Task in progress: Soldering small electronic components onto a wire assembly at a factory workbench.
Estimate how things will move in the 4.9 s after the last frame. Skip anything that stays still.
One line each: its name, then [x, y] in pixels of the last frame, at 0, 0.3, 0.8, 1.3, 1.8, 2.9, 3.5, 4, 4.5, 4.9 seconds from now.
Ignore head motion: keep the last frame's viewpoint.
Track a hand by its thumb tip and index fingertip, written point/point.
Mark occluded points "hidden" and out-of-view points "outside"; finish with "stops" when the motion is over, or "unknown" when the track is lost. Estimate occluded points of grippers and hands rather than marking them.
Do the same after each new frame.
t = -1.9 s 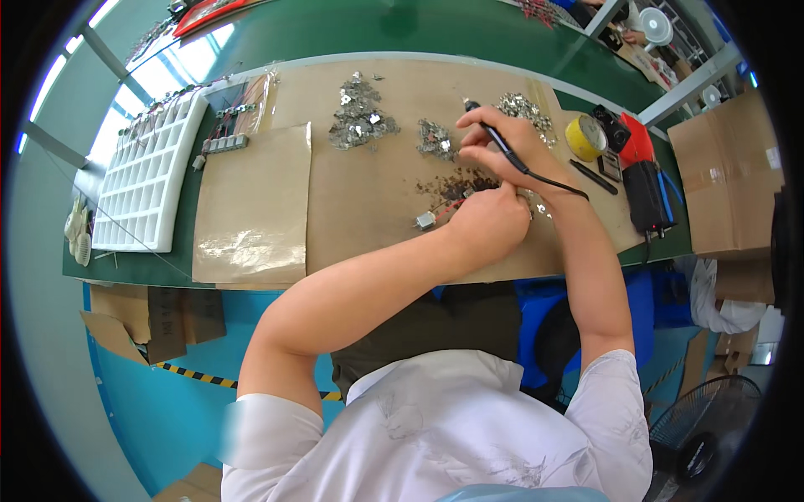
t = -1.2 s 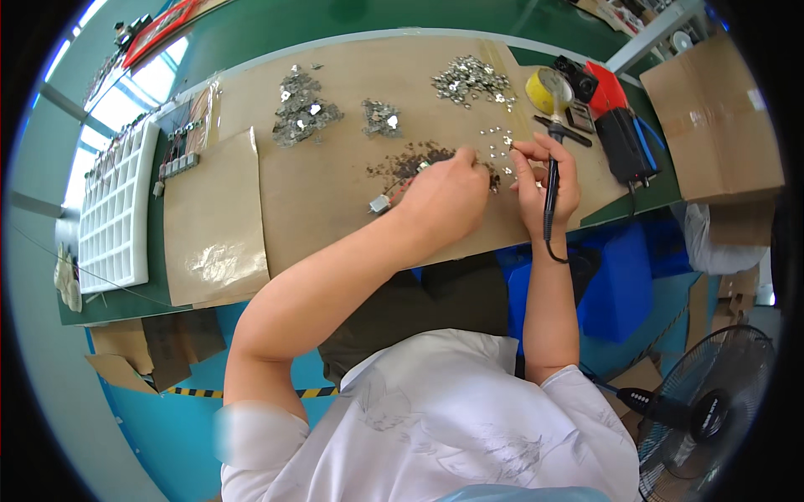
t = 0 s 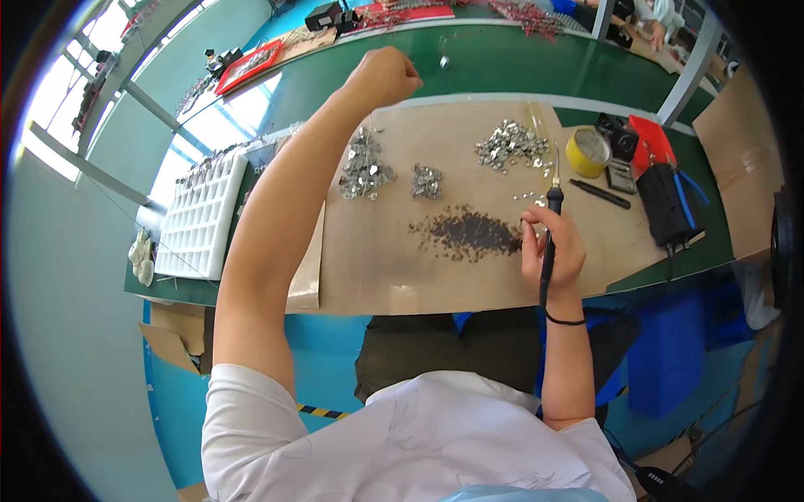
black soldering iron: [551, 232] [539, 232] [524, 232] [536, 239] [533, 233] [530, 234] [541, 230] [564, 272] stops
left hand: [420, 83]/[410, 80] [439, 199]/[421, 163] [298, 175]/[296, 168] [242, 186]/[237, 189] [228, 168]/[223, 170] [471, 184]/[466, 158] [480, 208]/[476, 205] [483, 230]/[479, 225] stops
right hand: [532, 225]/[536, 207] [524, 225]/[520, 208] [515, 233]/[504, 217] [524, 237]/[515, 221] [522, 231]/[512, 214] [512, 233]/[507, 214] [524, 230]/[524, 203] [554, 259]/[552, 250] [546, 256]/[546, 249] [545, 257]/[544, 250]

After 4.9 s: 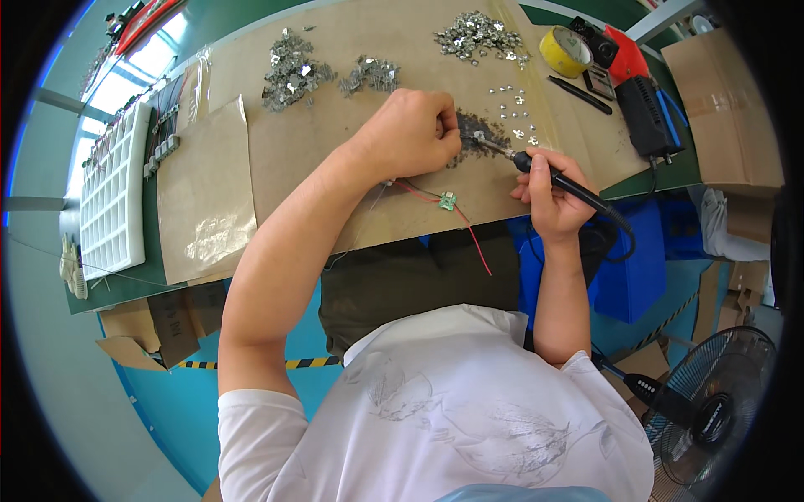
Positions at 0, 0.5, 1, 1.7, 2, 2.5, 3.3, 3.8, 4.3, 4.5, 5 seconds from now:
black soldering iron: [550, 174] [549, 175] [550, 175] [511, 204] [504, 192] [525, 172] [554, 178] [549, 172] stops
small motor with wires and green circuit board: [448, 201] [448, 201] [448, 201] [448, 201] [453, 183] [451, 161] [459, 173] stops
left hand: [453, 135]/[446, 128] [452, 135]/[445, 129] [455, 136]/[449, 128] [438, 90]/[433, 91] [435, 123]/[454, 123] [454, 148]/[451, 146] [453, 138]/[444, 133] stops
right hand: [533, 159]/[530, 151] [531, 158]/[529, 151] [531, 159]/[530, 152] [471, 219]/[488, 183] [478, 196]/[483, 170] [493, 171]/[504, 141] [537, 162]/[534, 151] [531, 158]/[528, 150] stops

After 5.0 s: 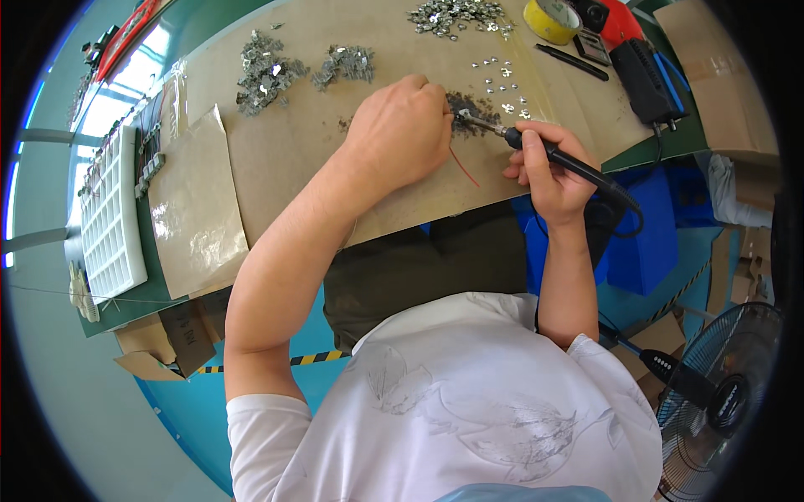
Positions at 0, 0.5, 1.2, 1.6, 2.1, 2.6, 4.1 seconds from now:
black soldering iron: [544, 149] [561, 131] [514, 112] [518, 115] [520, 115] [514, 117] [578, 151]
left hand: [443, 119]/[434, 114] [443, 119]/[433, 114] [445, 119]/[435, 115] [444, 119]/[434, 116] [446, 119]/[436, 115] [444, 119]/[434, 115] [460, 111]/[454, 104]
right hand: [522, 136]/[518, 128] [543, 121]/[541, 102] [498, 103]/[488, 85] [500, 107]/[492, 85] [501, 108]/[493, 84] [496, 113]/[488, 91] [561, 133]/[557, 116]

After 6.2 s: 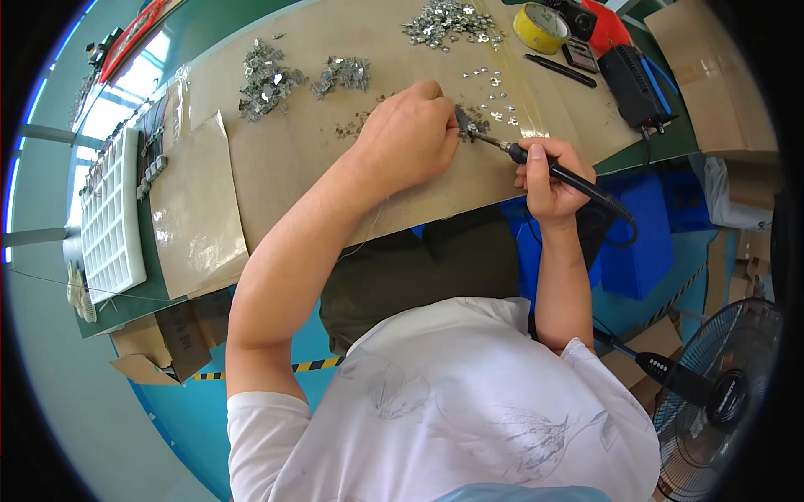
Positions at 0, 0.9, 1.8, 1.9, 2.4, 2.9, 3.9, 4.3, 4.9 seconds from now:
left hand: [450, 129]/[444, 125] [443, 103]/[445, 94] [450, 125]/[445, 120] [451, 125]/[447, 121] [448, 118]/[447, 114] [438, 145]/[440, 140] [448, 129]/[441, 124] [451, 132]/[443, 127] [454, 132]/[444, 129]

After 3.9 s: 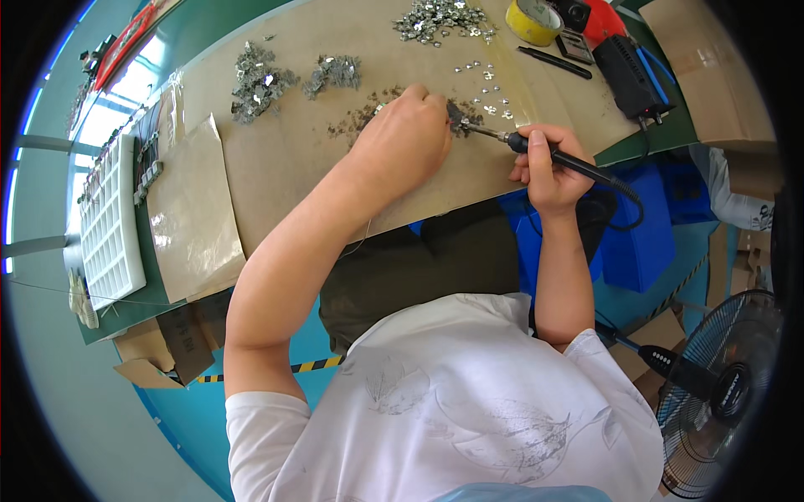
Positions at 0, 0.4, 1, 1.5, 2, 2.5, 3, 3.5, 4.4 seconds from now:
black soldering iron: [548, 153] [547, 151] [545, 151] [544, 153] [560, 144] [554, 55] [377, 42] [422, 12] [442, 42]
left hand: [441, 125]/[434, 120] [444, 127]/[437, 123] [448, 128]/[438, 125] [445, 128]/[439, 126] [448, 126]/[442, 124] [448, 137]/[446, 131] [450, 138]/[448, 129] [458, 137]/[456, 133] [449, 139]/[448, 130]
right hand: [532, 131]/[524, 131] [530, 128]/[523, 129] [530, 129]/[522, 130] [528, 132]/[520, 130] [548, 124]/[537, 120] [539, 43]/[534, 17] [362, 76]/[344, 44] [393, 33]/[374, 12] [420, 58]/[402, 34]

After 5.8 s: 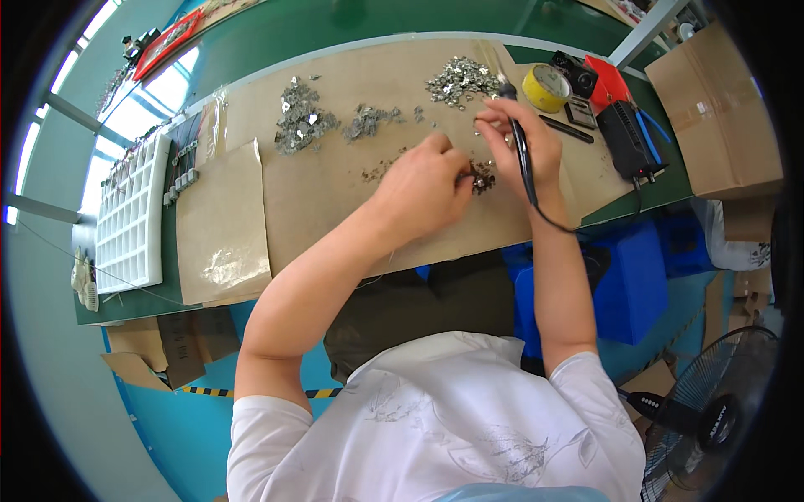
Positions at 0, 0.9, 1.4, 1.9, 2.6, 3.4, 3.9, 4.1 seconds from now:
black soldering iron: [518, 129] [516, 164] [487, 168] [485, 171] [493, 162] [496, 162] [493, 173] [475, 183]
small motor with wires and green circuit board: [462, 176] outside outside stops
small motor with wires and green circuit board: hidden hidden hidden [193, 151] [249, 128] [427, 228] [431, 234] [431, 234]
left hand: [464, 179]/[462, 171] [387, 31]/[370, 30] [320, 127]/[305, 123] [205, 162]/[196, 168] [215, 165]/[208, 149] [381, 215]/[385, 194] [420, 102]/[408, 103] [408, 130]/[404, 131]
right hand: [485, 125]/[490, 102] [492, 152]/[500, 137] [476, 168]/[465, 154] [476, 171]/[464, 155] [479, 161]/[470, 143] [479, 164]/[472, 146] [481, 171]/[469, 156] [464, 179]/[453, 166]

